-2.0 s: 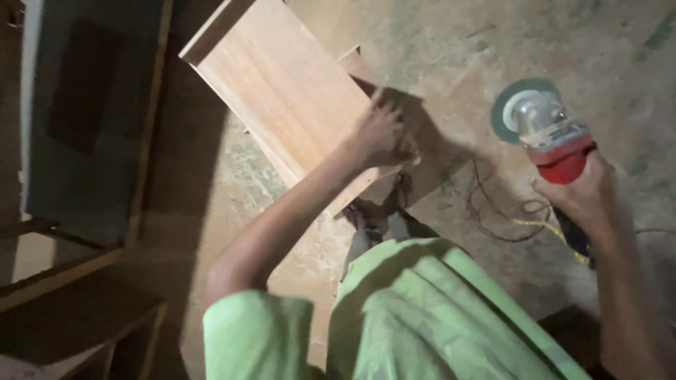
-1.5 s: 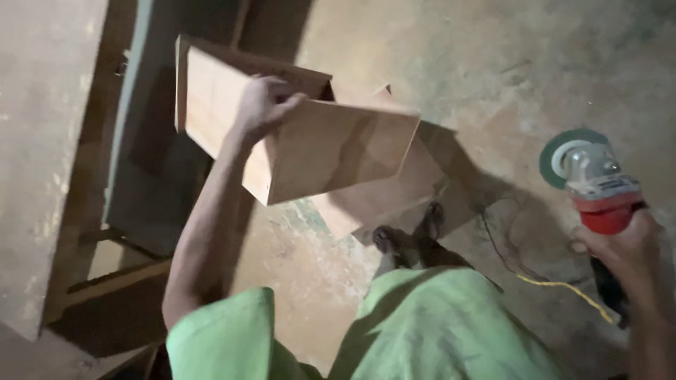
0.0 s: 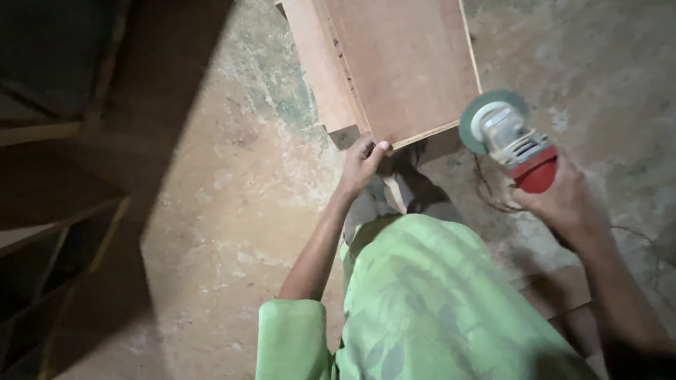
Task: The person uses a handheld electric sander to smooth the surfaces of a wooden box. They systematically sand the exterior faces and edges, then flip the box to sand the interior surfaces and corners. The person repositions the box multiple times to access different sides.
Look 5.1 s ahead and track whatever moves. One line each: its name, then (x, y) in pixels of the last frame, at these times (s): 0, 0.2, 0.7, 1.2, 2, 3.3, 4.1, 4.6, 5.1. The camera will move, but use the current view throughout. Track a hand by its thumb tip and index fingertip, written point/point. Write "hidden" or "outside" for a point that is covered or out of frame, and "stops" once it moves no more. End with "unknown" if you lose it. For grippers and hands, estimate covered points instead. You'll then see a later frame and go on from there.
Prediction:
red angle grinder with green sanding disc: (520, 151) (487, 168) (421, 186) (452, 178) (443, 183) (510, 153) (426, 180) (528, 140) (590, 147)
plywood drawer box: (401, 58) (407, 67) (419, 73) (418, 74) (418, 73) (396, 57) (406, 66) (396, 58) (385, 34)
left hand: (383, 145)/(384, 147) (362, 108)/(364, 107) (376, 60)/(369, 44) (378, 60)/(371, 49) (378, 61)/(370, 47) (371, 63)/(365, 54) (373, 63)/(366, 48) (372, 63)/(364, 56) (440, 165)/(445, 124)
right hand: (512, 193)/(545, 157) (488, 204)/(511, 172) (434, 217)/(447, 185) (455, 215)/(477, 184) (445, 217)/(464, 188) (507, 190)/(535, 156) (438, 209)/(452, 181) (518, 180)/(550, 147) (560, 179)/(595, 160)

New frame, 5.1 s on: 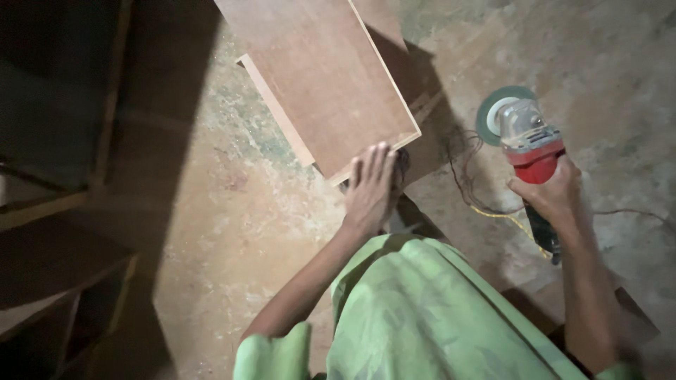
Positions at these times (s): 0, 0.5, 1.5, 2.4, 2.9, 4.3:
red angle grinder with green sanding disc: (530, 142) (535, 144) (448, 142) (465, 145) (410, 163) (331, 203)
plywood drawer box: (317, 74) (320, 68) (323, 77) (364, 78) (344, 90) (344, 89)
left hand: (396, 182)/(389, 144) (325, 157)/(294, 148) (330, 135)/(318, 138) (288, 96)/(265, 84) (298, 182)/(276, 162) (272, 138)/(255, 121)
right hand: (509, 178)/(540, 154) (512, 178)/(544, 161) (461, 174)/(476, 142) (461, 187)/(486, 152) (418, 201)/(431, 165) (349, 228)/(352, 196)

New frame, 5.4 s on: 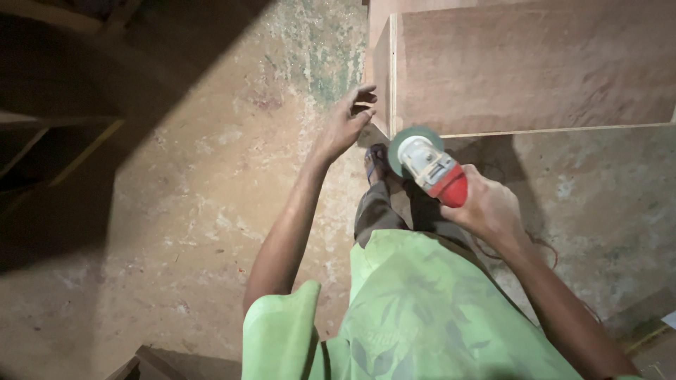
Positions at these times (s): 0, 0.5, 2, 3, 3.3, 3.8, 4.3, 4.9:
red angle grinder with green sanding disc: (434, 171) (475, 172) (586, 167) (634, 171) outside outside (637, 206) (470, 203)
plywood drawer box: (528, 69) (538, 74) (555, 62) (576, 59) (567, 60) (501, 74) (464, 59) (495, 89)
left hand: (373, 113)/(374, 87) (391, 120)/(380, 84) (562, 24)/outside (551, 27)/outside (547, 11)/(516, 8) (520, 33)/(491, 30) (551, 14)/(537, 10) (447, 39)/(433, 27)
right hand: (442, 205)/(460, 175) (480, 206)/(500, 177) (589, 201)/(616, 179) (632, 203)/(659, 183) outside outside (604, 232)/(649, 217) (476, 235)/(495, 206)

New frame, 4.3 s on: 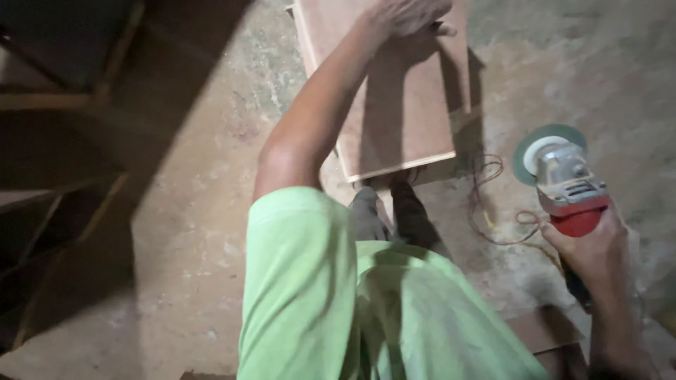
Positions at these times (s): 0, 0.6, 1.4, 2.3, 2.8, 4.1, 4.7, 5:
red angle grinder with green sanding disc: (570, 192) (398, 215) (436, 209) (470, 199) (462, 206) (529, 191) (412, 211) (398, 209)
plywood drawer box: (380, 74) (397, 102) (394, 102) (384, 88) (396, 97) (387, 93) (399, 105) (399, 101)
left hand: (445, 16)/(436, 13) (339, 67)/(331, 56) (339, 67)/(323, 41) (330, 71)/(314, 46) (336, 68)/(315, 41) (353, 118)/(329, 86) (349, 141)/(334, 111) (354, 140)/(339, 108)
right hand: (541, 223)/(586, 201) (407, 247)/(422, 214) (434, 243)/(456, 213) (468, 231)/(494, 208) (455, 240)/(480, 209) (500, 226)/(543, 204) (419, 244)/(438, 215) (405, 239)/(421, 211)

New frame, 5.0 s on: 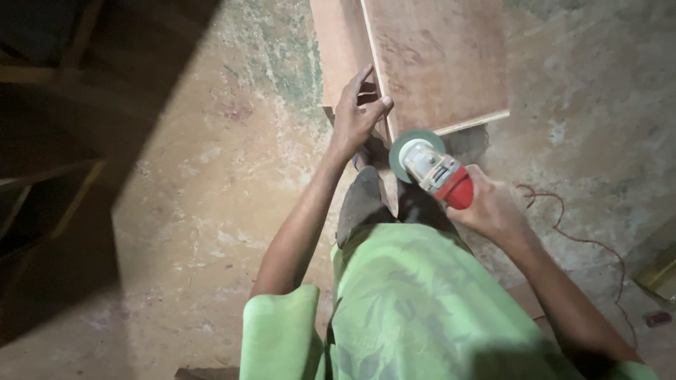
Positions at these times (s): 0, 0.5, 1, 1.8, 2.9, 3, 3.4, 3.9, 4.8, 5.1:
red angle grinder with green sanding disc: (438, 175) (474, 167) (546, 152) (561, 151) (611, 165) (613, 155) (642, 135) (551, 147) (510, 136) (560, 120)
plywood drawer box: (438, 58) (435, 58) (425, 46) (405, 24) outside outside outside outside outside outside
left hand: (388, 103)/(368, 70) (386, 104)/(368, 69) (395, 126)/(372, 83) (390, 138)/(360, 94) outside outside (405, 69)/(409, 83) (405, 41)/(402, 55) (417, 24)/(413, 32) (410, 27)/(411, 27)
right hand: (448, 206)/(463, 176) (479, 200)/(500, 171) (529, 192)/(560, 160) (547, 187)/(583, 161) (580, 193)/(615, 184) (582, 186)/(616, 175) (606, 173)/(643, 156) (546, 192)/(577, 149) (519, 178)/(539, 133) (559, 167)/(584, 125)

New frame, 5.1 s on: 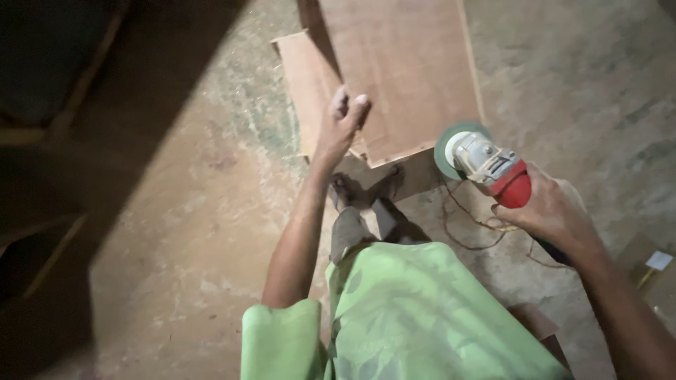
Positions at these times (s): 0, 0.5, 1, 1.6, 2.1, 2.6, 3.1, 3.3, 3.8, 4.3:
red angle grinder with green sanding disc: (492, 169) (560, 156) (561, 176) (533, 195) (541, 213) (409, 210) (375, 213) (400, 206) (375, 214) (463, 187)
plywood drawer box: (401, 72) (387, 51) (349, 60) (348, 43) (425, 93) (423, 91) (411, 90) (415, 90) (417, 89) (428, 95)
left hand: (364, 98)/(365, 96) (364, 115)/(354, 110) (302, 124)/(296, 105) (294, 92)/(283, 107) (349, 62)/(325, 67) (336, 64)/(313, 65) (339, 63)/(315, 60) (341, 63)/(315, 64) (337, 65)/(312, 71) (331, 69)/(308, 73)
right hand: (496, 209)/(512, 172) (545, 197)/(577, 162) (540, 215)/(574, 183) (514, 230)/(548, 194) (516, 248)/(556, 216) (425, 249)/(433, 208) (397, 250)/(399, 209) (415, 244)/(425, 204) (394, 245)/(403, 210) (470, 226)/(483, 186)

